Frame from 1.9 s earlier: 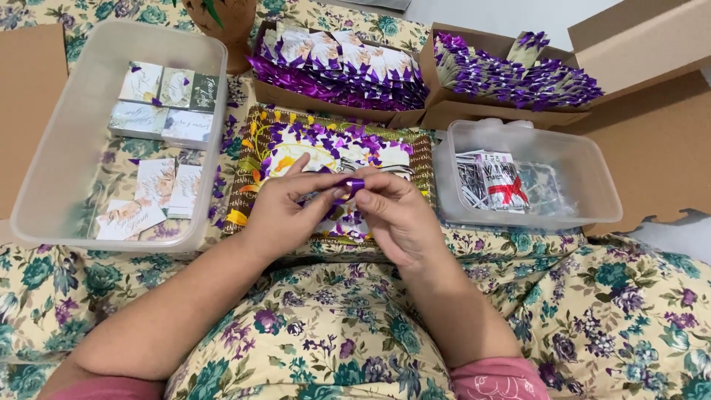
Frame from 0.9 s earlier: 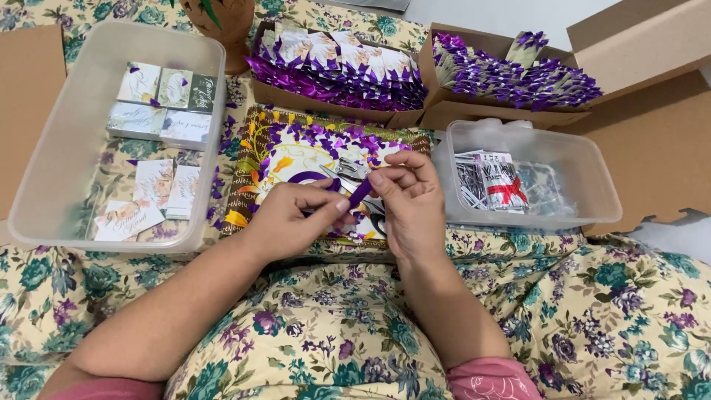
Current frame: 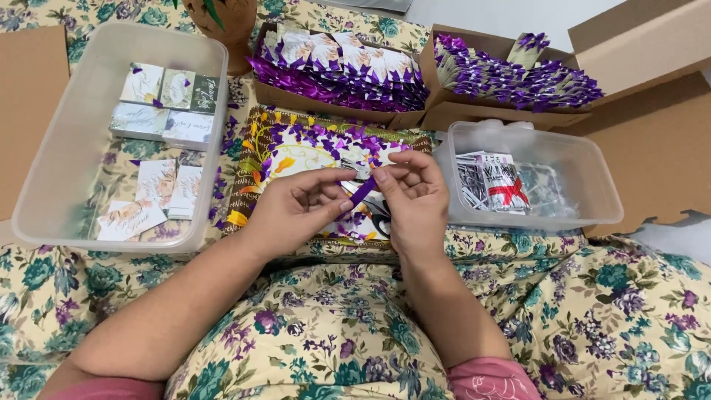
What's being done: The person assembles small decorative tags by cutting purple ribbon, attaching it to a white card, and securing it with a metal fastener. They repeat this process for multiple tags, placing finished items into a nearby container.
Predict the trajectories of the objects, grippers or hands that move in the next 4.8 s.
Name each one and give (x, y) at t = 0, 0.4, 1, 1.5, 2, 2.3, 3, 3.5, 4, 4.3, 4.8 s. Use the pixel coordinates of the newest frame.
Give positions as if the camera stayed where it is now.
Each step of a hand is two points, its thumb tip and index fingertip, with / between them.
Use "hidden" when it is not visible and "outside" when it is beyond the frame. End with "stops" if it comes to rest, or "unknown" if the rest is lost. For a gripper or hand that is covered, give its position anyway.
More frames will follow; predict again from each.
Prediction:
purple ribbon piece: (362, 191) (361, 194) (343, 166) (337, 160) (365, 196) (365, 205) (342, 168) (361, 190) (360, 196) stops
black-handled scissors: (372, 208) (372, 208) (370, 203) (381, 203) (433, 166) (422, 166) (412, 217) (385, 234) (385, 237) (384, 239) (369, 241)
left hand: (342, 207)/(349, 174) (348, 211)/(360, 188) (334, 194)/(346, 182) (333, 196)/(342, 171) (345, 223)/(364, 206) (344, 225)/(367, 216) (337, 208)/(348, 180) (344, 228)/(358, 204) (342, 237)/(357, 211) (340, 241)/(355, 216) (343, 235)/(358, 211)
right hand: (378, 170)/(394, 154) (379, 171)/(395, 167) (387, 219)/(382, 206) (401, 226)/(388, 202) (385, 195)/(410, 162) (374, 190)/(401, 171) (388, 239)/(394, 199) (388, 271)/(381, 232) (390, 277)/(379, 237) (383, 276)/(372, 237) (369, 277)/(364, 243)

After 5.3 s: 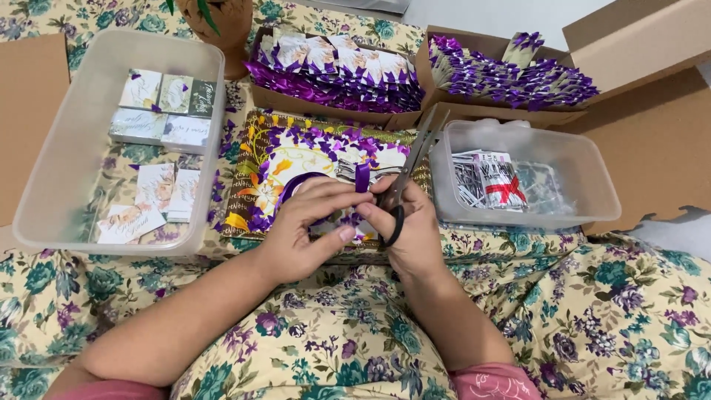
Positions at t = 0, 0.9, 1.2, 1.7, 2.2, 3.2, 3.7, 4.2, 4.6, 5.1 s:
purple ribbon piece: (362, 180) (340, 212) (342, 214) (335, 202) (335, 217) (354, 221) (355, 221) (356, 219) (329, 217) (322, 219)
black-handled scissors: (405, 178) (382, 195) (378, 200) (396, 185) (384, 195) (401, 190) (394, 200) (386, 205) (372, 226) (371, 228)
left hand: (353, 230)/(368, 196) (335, 192)/(326, 164) (339, 199)/(334, 170) (321, 183)/(312, 158) (352, 232)/(353, 177) (341, 227)/(348, 220) (340, 227)/(349, 223) (342, 227)/(348, 224) (335, 223)/(341, 220) (334, 228)/(340, 224)
right hand: (360, 206)/(375, 188) (352, 229)/(361, 209) (353, 234)/(359, 213) (361, 214)/(369, 192) (361, 233)/(369, 210) (372, 223)/(379, 200) (363, 228)/(373, 206) (361, 226)/(370, 209) (370, 264)/(378, 223) (368, 262)/(376, 226)

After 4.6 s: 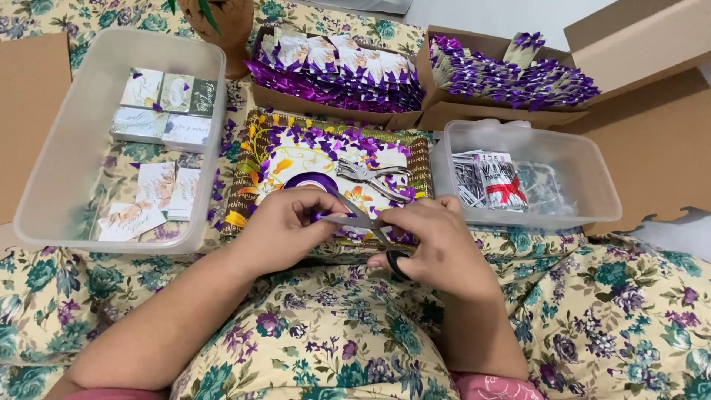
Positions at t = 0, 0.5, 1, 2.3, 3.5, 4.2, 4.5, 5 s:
purple ribbon piece: (329, 217) (322, 219) (322, 220) (340, 222) (360, 228) (356, 211) stops
black-handled scissors: (372, 226) (371, 228) (372, 230) (361, 205) (351, 197) stops
left hand: (335, 223)/(341, 220) (334, 227)/(340, 224) (333, 229)/(340, 224) (337, 228)/(336, 229) (338, 238)/(343, 233) (351, 218)/(349, 207) (353, 221)/(348, 210) (345, 223)/(342, 199)
right hand: (371, 263)/(378, 223) (368, 262)/(376, 226) (373, 251)/(381, 229) (379, 213)/(369, 204) (378, 236)/(377, 228) (360, 225)/(367, 216) (356, 229)/(365, 213) (365, 224)/(370, 202)

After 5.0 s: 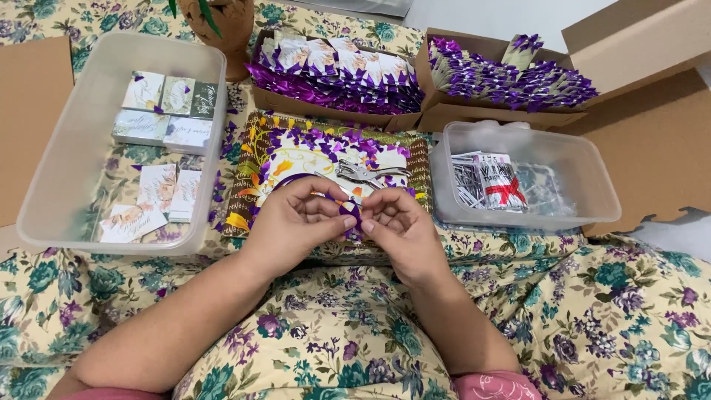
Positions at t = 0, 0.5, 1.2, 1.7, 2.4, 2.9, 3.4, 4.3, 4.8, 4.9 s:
purple ribbon piece: (352, 213) (353, 229) (349, 229) (351, 231) (350, 231) (350, 230) (357, 224) (347, 209) (347, 215) (349, 215)
silver twist tie: hidden hidden hidden hidden hidden (474, 161) (360, 203) (348, 228) stops
left hand: (345, 224)/(342, 200) (345, 233)/(347, 219) (343, 236)/(345, 221) (344, 238)/(346, 224) (342, 239)/(344, 223) (341, 238)/(344, 222) (346, 230)/(347, 215) (337, 215)/(339, 200) (336, 222)/(337, 207) (337, 224)/(339, 207)
right hand: (364, 224)/(369, 203) (359, 224)/(358, 215) (473, 172)/(470, 171) (465, 197)/(463, 193) (468, 180)/(468, 178) (476, 174)/(469, 149) (370, 212)/(370, 201) (345, 220)/(343, 191) (355, 218)/(356, 205) (357, 215)/(356, 205)

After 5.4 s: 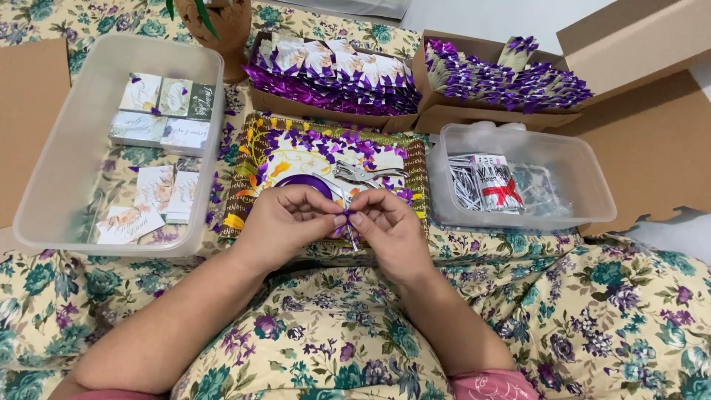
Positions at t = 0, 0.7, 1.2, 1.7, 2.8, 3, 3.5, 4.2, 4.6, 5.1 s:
purple ribbon piece: (345, 217) (343, 222) (344, 211) (338, 209) (335, 207) (336, 205) (349, 216) (347, 207) (347, 212) (349, 213)
silver twist tie: (350, 227) (348, 235) (345, 228) (335, 224) (332, 223) (332, 223) (349, 227) (340, 226) (352, 221) (343, 226)
left hand: (335, 224)/(337, 210) (334, 224)/(336, 211) (336, 219)/(333, 201) (330, 214)/(329, 194) (335, 208)/(324, 178) (333, 202)/(320, 168) (338, 222)/(342, 211) (341, 208)/(344, 204) (333, 208)/(344, 202) (340, 214)/(344, 207)
right hand: (353, 215)/(352, 205) (354, 216)/(349, 216) (347, 228)/(355, 196) (340, 238)/(351, 207) (334, 240)/(349, 212) (334, 239)/(348, 213) (350, 240)/(351, 226) (339, 240)/(341, 233) (350, 236)/(356, 229) (341, 247)/(344, 239)

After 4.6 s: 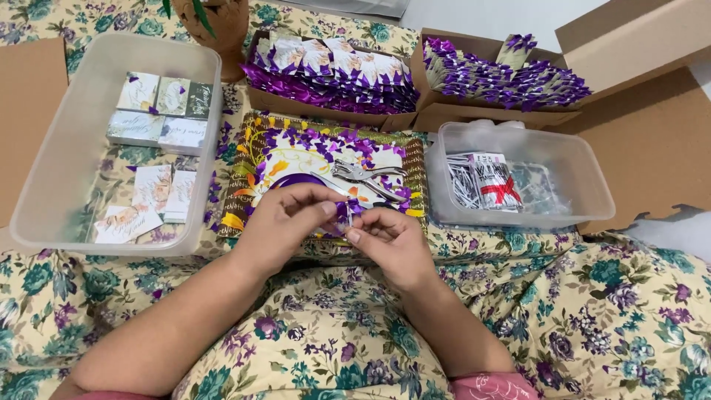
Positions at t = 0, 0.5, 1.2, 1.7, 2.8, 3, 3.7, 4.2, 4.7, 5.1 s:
purple ribbon piece: (344, 211) (346, 213) (352, 222) (348, 222) (350, 214) (353, 223) (358, 221) (353, 221) stops
silver twist tie: (349, 220) (340, 225) (351, 231) (359, 236) (368, 227) hidden hidden hidden hidden hidden
left hand: (330, 207)/(341, 201) (337, 214)/(341, 207) (344, 223)/(346, 215) (341, 206)/(349, 205) (341, 218)/(346, 209) (348, 228)/(356, 226) (345, 218)/(351, 213) (344, 227)/(349, 219) (342, 223)/(346, 216) (335, 226)/(339, 213)
right hand: (348, 235)/(353, 228) (339, 247)/(342, 238) (356, 223)/(359, 214) (357, 219)/(359, 214) (355, 219)/(353, 213) (355, 222)/(358, 212) (363, 223)/(351, 217) (356, 231)/(356, 231) (348, 235)/(349, 236) (357, 235)/(364, 237)

